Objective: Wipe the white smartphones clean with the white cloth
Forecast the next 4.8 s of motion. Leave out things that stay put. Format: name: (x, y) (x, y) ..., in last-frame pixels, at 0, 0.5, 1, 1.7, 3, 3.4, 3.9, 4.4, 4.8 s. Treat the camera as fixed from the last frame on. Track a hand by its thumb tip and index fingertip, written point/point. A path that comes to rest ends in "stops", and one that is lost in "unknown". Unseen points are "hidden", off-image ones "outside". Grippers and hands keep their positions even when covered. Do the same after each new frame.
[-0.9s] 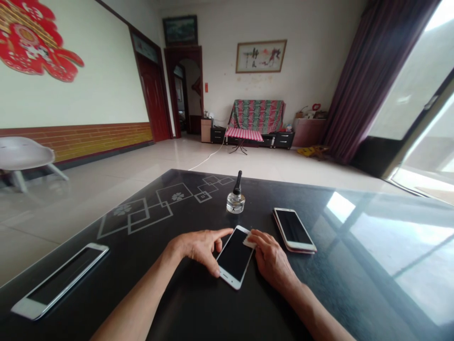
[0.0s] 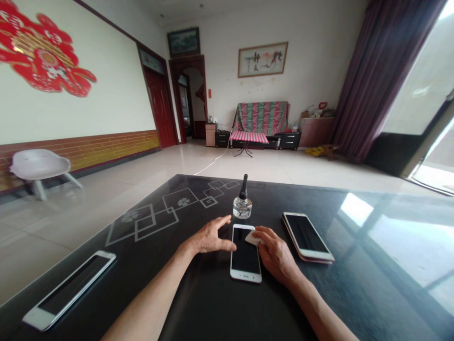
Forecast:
white cloth: (253, 238) (251, 237) (246, 228) (238, 259) (239, 268) (238, 242) (238, 229) (238, 268) (263, 249)
left hand: (232, 247)/(232, 217) (230, 226)/(238, 227) stops
right hand: (263, 244)/(252, 236) (259, 240)/(252, 238) (251, 228)/(246, 228) (244, 260)/(243, 274) (249, 267)/(241, 275) (240, 240)/(233, 241) (244, 231)/(236, 229) (248, 266)/(235, 272) (254, 230)/(250, 230)

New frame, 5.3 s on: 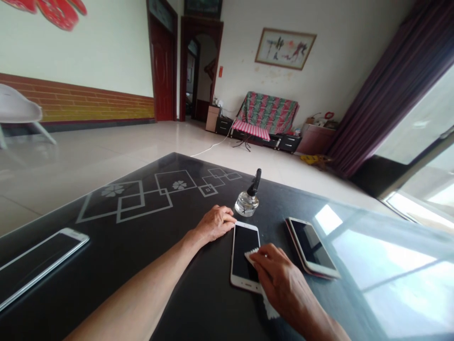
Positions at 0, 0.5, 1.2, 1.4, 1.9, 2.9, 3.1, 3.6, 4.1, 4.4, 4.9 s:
white cloth: (262, 282) (256, 255) (255, 267) (256, 280) (253, 289) (231, 273) (233, 276) (275, 311) (248, 313) (287, 329) (289, 333)
right hand: (258, 263)/(247, 261) (254, 242)/(247, 246) (256, 252)/(247, 251) (257, 265)/(247, 263) (254, 277)/(246, 280) (236, 274)/(224, 274) (238, 273)/(227, 274) (263, 278)/(253, 278) (243, 286)/(229, 289) (270, 290)/(255, 294) (268, 290)/(257, 294)

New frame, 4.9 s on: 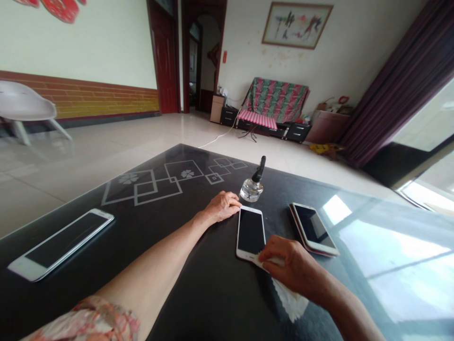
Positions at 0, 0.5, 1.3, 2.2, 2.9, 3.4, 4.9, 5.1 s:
white cloth: (287, 294) (273, 271) (258, 231) (248, 235) (252, 236) (251, 245) (278, 260) (279, 263)
right hand: (269, 261)/(260, 264) (260, 242)/(254, 244) (257, 211)/(253, 215) (244, 217)/(239, 223) (246, 214)/(241, 219) (247, 231)/(241, 236) (269, 247)/(259, 249) (266, 247)/(257, 249)

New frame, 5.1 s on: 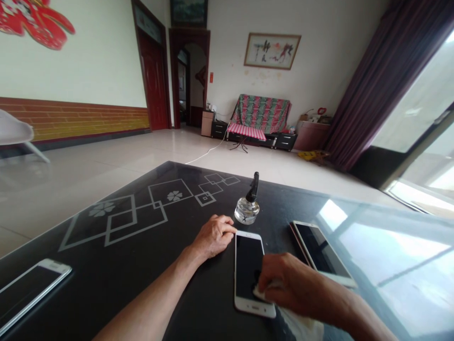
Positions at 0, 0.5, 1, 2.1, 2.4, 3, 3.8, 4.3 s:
white cloth: (289, 314) (269, 264) (271, 269) (269, 270) (269, 272) (270, 275) (261, 265) (260, 265)
right hand: (271, 288)/(259, 293) (262, 237)/(260, 244) (260, 241)/(254, 243) (261, 241)/(261, 249) (261, 240)/(260, 247) (261, 242)/(257, 248) (254, 236)/(248, 238) (256, 236)/(249, 236)

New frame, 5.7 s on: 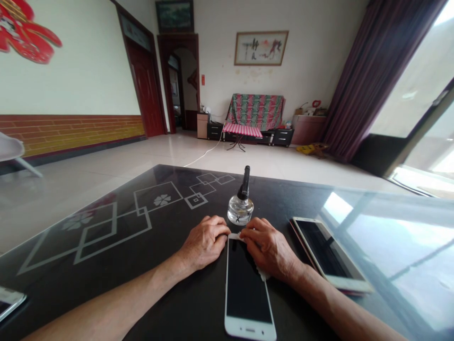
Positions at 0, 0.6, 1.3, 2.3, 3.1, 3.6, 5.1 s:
right hand: (248, 238)/(241, 241) (253, 233)/(245, 237) (253, 234)/(246, 235) (251, 239)/(242, 243) (262, 230)/(255, 233) (251, 240)/(243, 244) (249, 240)/(243, 245)

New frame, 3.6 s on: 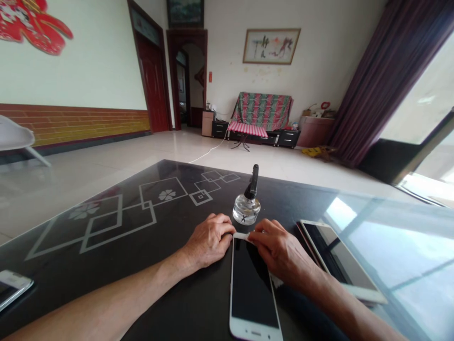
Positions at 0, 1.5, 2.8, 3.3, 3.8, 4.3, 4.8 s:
white smartphone: (253, 284) (253, 287) (251, 275) (250, 272) (251, 274) (250, 276) (244, 289)
white cloth: (274, 277) (271, 275) (271, 274) (255, 251) (256, 240) (256, 242) (259, 246)
left hand: (230, 234)/(237, 238) (230, 233)/(237, 237) (228, 234)/(236, 236) (228, 233)/(236, 235) (229, 234)/(236, 236) (228, 238)/(236, 240) (257, 277)/(240, 261)
right hand: (258, 240)/(248, 244) (255, 240)/(248, 245) (267, 245)/(247, 239) (270, 260)/(248, 250) (266, 243)/(249, 237) (267, 244)/(252, 240) (268, 249)/(254, 243)

